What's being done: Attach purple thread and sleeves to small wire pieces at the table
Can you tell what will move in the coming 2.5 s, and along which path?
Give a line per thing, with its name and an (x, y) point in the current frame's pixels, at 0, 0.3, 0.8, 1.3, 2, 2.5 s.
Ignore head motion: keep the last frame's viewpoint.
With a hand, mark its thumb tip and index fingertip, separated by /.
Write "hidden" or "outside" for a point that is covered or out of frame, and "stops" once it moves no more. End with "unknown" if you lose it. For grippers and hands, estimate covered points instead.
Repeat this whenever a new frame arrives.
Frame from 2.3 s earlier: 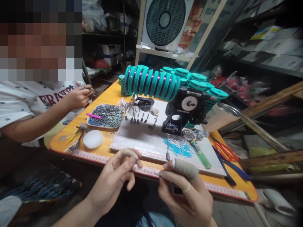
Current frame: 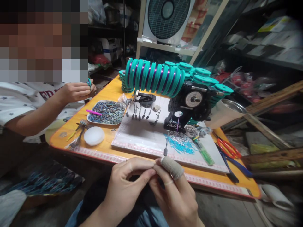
small wire piece with purple thread and sleeves: (155, 165) (153, 168) (151, 168) (152, 173) (155, 175) (154, 175)
left hand: (152, 170)/(158, 169) (147, 165)/(151, 168) (137, 176)/(147, 171) (141, 180)/(150, 178) (144, 183)/(152, 182) (142, 182)/(152, 182)
right hand: (157, 175)/(153, 167) (160, 172)/(155, 169) (159, 172)/(153, 169) (160, 174)/(154, 174) (162, 175)/(157, 176) (162, 176)/(157, 177)

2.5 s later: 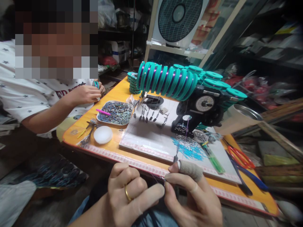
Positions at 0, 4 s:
small wire piece with purple thread and sleeves: (163, 178) (143, 164)
left hand: (151, 185)/(161, 186) (132, 174)/(142, 168)
right hand: (171, 180)/(166, 181) (145, 169)/(142, 172)

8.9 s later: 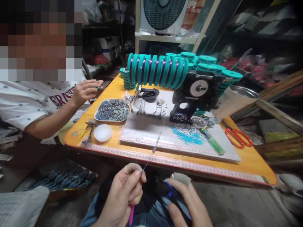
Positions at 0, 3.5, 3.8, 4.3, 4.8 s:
blue-handled pliers: (168, 191) (242, 150) (242, 156) stops
small wire piece with purple thread and sleeves: (143, 170) (138, 172) (137, 176) (136, 172) (140, 171)
left hand: (143, 168)/(142, 178) (142, 175)/(134, 169) (142, 178)/(134, 176) (135, 170)/(133, 174) (134, 172)/(136, 175)
right hand: (170, 199)/(166, 182) (235, 146)/(242, 137) (152, 176)/(134, 157) (141, 172)/(134, 174) (147, 170)/(136, 167)

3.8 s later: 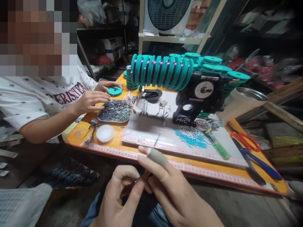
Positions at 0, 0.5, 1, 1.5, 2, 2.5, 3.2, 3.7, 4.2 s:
pink-handled needle tool: hidden hidden hidden (130, 197) (128, 175) (137, 174) hidden hidden hidden
small wire piece with purple thread and sleeves: (139, 179) (138, 174) (142, 174) (143, 172) (148, 170) (146, 173) (145, 174) (137, 178) (122, 177)
left hand: (144, 182)/(136, 179) (137, 173)/(135, 176) (136, 175)/(138, 177) (130, 169)/(138, 168) (131, 178)/(135, 165) (137, 175)/(144, 178) (140, 177)/(145, 185) (137, 178)/(139, 172) (107, 178)/(113, 189)
right hand: (154, 180)/(137, 160) (143, 175)/(136, 177) (149, 172)/(139, 170) (150, 172)/(144, 175) (155, 171)/(150, 171) (151, 173)/(146, 177) (150, 174)/(144, 178) (146, 179)/(136, 182) (138, 180)/(118, 165)

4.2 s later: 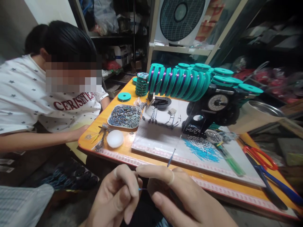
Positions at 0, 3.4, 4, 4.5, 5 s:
red-handled scissors: (258, 156) hidden (163, 220) stops
small wire piece with purple thread and sleeves: (141, 189) (146, 179) (149, 186) (148, 186) (146, 187)
left hand: (129, 190)/(133, 201) (145, 176)/(145, 186) (144, 186)/(149, 189) (143, 185)/(148, 189) (143, 188)/(148, 189)

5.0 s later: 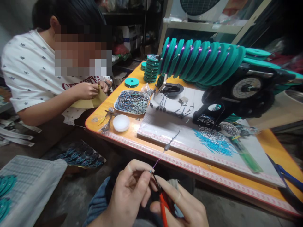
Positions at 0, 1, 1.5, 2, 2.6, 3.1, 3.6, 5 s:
red-handled scissors: (163, 202) hidden hidden (280, 158) stops
small wire piece with purple thread and sleeves: (151, 171) (150, 169) (151, 175) (152, 184) (152, 182) (155, 184) (169, 151) hidden
left hand: (148, 171)/(153, 173) (144, 169)/(148, 176) (148, 173)/(148, 181) (150, 182)/(155, 189) (151, 178)/(151, 185) (157, 188)/(155, 191) (162, 146)/(160, 154) unknown

